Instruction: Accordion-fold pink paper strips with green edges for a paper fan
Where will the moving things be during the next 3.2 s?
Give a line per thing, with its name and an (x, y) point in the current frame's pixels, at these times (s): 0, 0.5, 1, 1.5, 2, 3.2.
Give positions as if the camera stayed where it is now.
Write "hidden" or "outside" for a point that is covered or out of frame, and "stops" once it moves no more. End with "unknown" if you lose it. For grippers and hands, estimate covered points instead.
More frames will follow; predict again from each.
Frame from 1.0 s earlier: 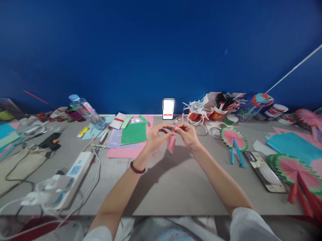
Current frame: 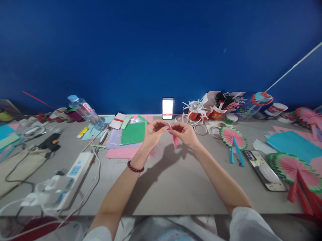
folded pink paper piece: (175, 137) (175, 137) (175, 136) (176, 140) (175, 132) (172, 131)

